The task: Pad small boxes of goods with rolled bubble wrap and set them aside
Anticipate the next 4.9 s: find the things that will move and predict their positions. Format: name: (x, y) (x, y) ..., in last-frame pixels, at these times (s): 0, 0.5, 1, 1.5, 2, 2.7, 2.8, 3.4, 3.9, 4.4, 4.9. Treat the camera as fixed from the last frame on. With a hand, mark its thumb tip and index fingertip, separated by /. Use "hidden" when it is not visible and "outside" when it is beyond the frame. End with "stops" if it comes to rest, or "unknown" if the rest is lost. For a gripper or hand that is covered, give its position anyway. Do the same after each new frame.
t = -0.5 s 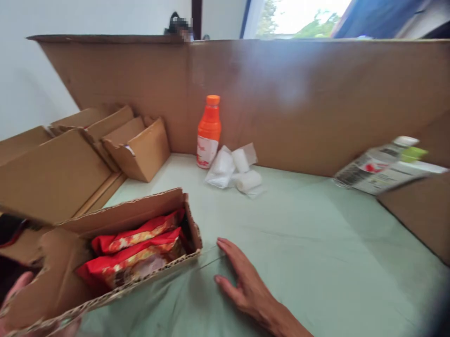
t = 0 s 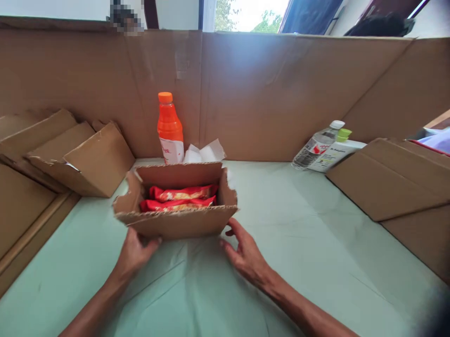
cardboard box with red snack packets: (177, 204) (185, 198) (190, 196) (211, 183) (213, 186) (213, 186) (213, 186) (213, 186) (213, 186) (213, 186) (219, 190)
bubble wrap strip: (220, 180) (220, 180) (220, 180) (220, 180) (220, 180) (277, 239) (271, 234) (209, 273) (207, 273) (158, 243) (153, 239)
bubble wrap strip: hidden hidden hidden (283, 247) (294, 269) (296, 271) (292, 262) (283, 286) (292, 278) (319, 276) (319, 276)
left hand: (160, 236)/(147, 222) (169, 225)/(159, 214) (172, 225)/(164, 218) (188, 214)/(178, 200) (185, 259)/(184, 243) (271, 251)/(279, 242) (270, 235)/(273, 230) (185, 251)/(179, 241) (170, 266)/(172, 244) (124, 241)/(122, 230) (193, 219)/(183, 200)
right hand: (225, 243)/(220, 217) (236, 170)/(230, 166) (251, 241)/(249, 214) (279, 213)/(272, 200) (311, 249)/(304, 251) (299, 252)/(297, 260) (294, 255)/(294, 244) (303, 267)/(289, 253) (241, 275)/(231, 262) (264, 224)/(257, 210) (247, 213)/(249, 205)

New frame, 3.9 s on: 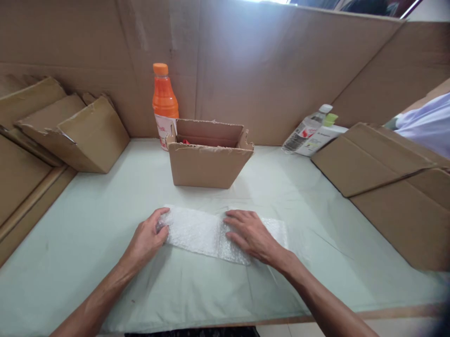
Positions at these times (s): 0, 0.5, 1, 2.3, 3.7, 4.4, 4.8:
bubble wrap strip: (200, 233) (157, 210) (153, 202) (194, 233) (191, 239) (179, 230) (175, 225)
bubble wrap strip: (271, 233) (292, 232) (292, 232) (278, 253) (194, 238) (179, 230) (176, 224)
left hand: (168, 227)/(169, 212) (125, 207)/(122, 200) (189, 187)/(180, 172) (190, 282)/(214, 263) (170, 219)/(176, 214) (173, 255)/(167, 229) (175, 258)/(168, 232)
right hand: (229, 234)/(222, 226) (251, 194)/(247, 182) (238, 184)/(240, 179) (272, 224)/(274, 226) (229, 272)/(211, 258) (201, 241)/(194, 231) (196, 252)/(188, 251)

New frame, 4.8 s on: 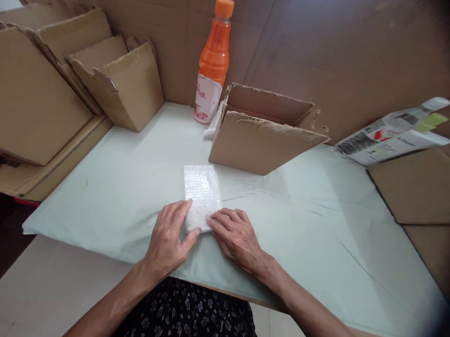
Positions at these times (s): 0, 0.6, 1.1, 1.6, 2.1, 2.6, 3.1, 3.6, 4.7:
cardboard box with red snack packets: (262, 131) (262, 131) (262, 131) (262, 131) (262, 131) (265, 135) (269, 130) (270, 128) (351, 182)
bubble wrap strip: (202, 197) (205, 199) (203, 226) (213, 230) (246, 223) (327, 92) (253, 136) (270, 125) hidden
bubble wrap strip: (202, 197) (205, 200) (203, 227) (212, 230) (245, 224) (325, 95) (253, 136) (270, 125) hidden
left hand: (195, 226)/(194, 201) (192, 215)/(192, 199) (206, 229)/(205, 212) (214, 234)/(212, 216) (226, 185)/(229, 163) (240, 147)/(254, 149) (241, 140)/(253, 142) (220, 143)/(226, 112) (308, 172)/(308, 160)
right hand: (216, 227)/(207, 223) (212, 230)/(203, 221) (209, 230)/(203, 229) (219, 231)/(214, 224) (245, 225)/(238, 207) (327, 110)/(324, 108) (264, 145)/(266, 149) (339, 120)/(323, 124) (355, 219)/(363, 214)

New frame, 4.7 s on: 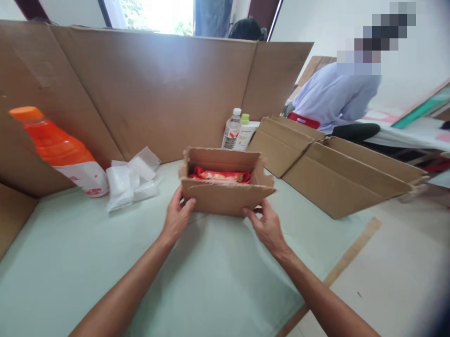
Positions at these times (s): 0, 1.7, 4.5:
cardboard box with red snack packets: (224, 184) hidden (256, 154)
cardboard box with purple and white packs: (13, 220) (13, 220) (130, 239)
left hand: (195, 196)/(193, 184) (5, 270)/outside (108, 283)/(97, 278)
right hand: (244, 206)/(248, 197) (190, 255)/(181, 237) (255, 233)/(260, 229)

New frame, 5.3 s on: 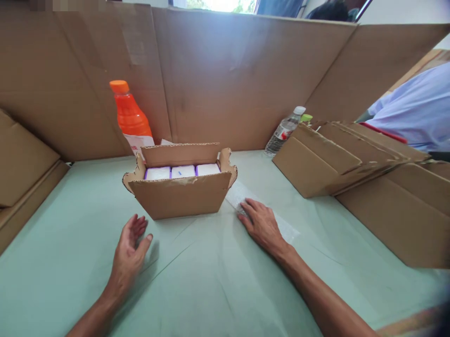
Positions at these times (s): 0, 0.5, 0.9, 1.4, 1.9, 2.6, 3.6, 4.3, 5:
cardboard box with purple and white packs: (181, 184) (181, 184) (181, 184) (181, 184) (181, 184) (181, 184) (181, 184) (181, 178) (180, 201)
bubble wrap strip: (262, 213) (239, 301) (230, 324) (189, 264) (189, 258) (175, 269) (173, 256) (170, 259) (174, 262)
left hand: (152, 230)/(140, 215) (205, 332)/(198, 270) outside (144, 269)/(153, 253) (164, 274)/(175, 266) (186, 272)/(187, 248) (154, 261)/(162, 253) (156, 211)/(151, 194) (146, 258)/(141, 255)
right hand: (242, 213)/(240, 205) (235, 267)/(222, 261) (228, 253)/(221, 242) (208, 269)/(197, 260) (261, 247)/(260, 240) (210, 282)/(209, 238) (194, 263)/(185, 256) (214, 198)/(219, 180) (201, 243)/(208, 247)

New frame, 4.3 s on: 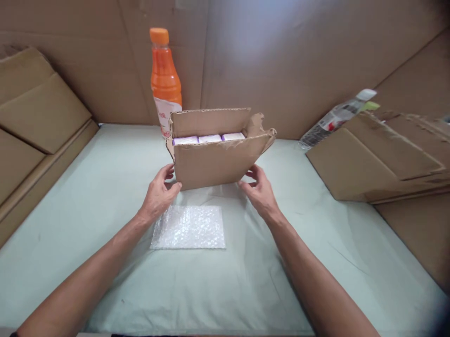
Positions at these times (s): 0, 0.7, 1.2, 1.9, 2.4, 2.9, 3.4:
cardboard box with purple and white packs: (214, 152) (214, 174) (214, 174) (214, 174) (214, 174) (214, 174) (207, 182)
bubble wrap strip: (190, 227) (193, 232) (194, 216) (214, 161) (213, 159) (211, 156) (211, 171)
left hand: (181, 182)/(177, 165) (168, 222)/(163, 219) (138, 222)/(111, 191) (184, 150)/(184, 143) (160, 152)/(164, 147) (180, 194)/(171, 175) (178, 205)/(168, 187)
right hand: (241, 180)/(248, 163) (220, 220)/(226, 226) (245, 215)/(260, 177) (249, 151)/(253, 148) (292, 153)/(280, 159) (252, 194)/(259, 175) (248, 213)/(252, 196)

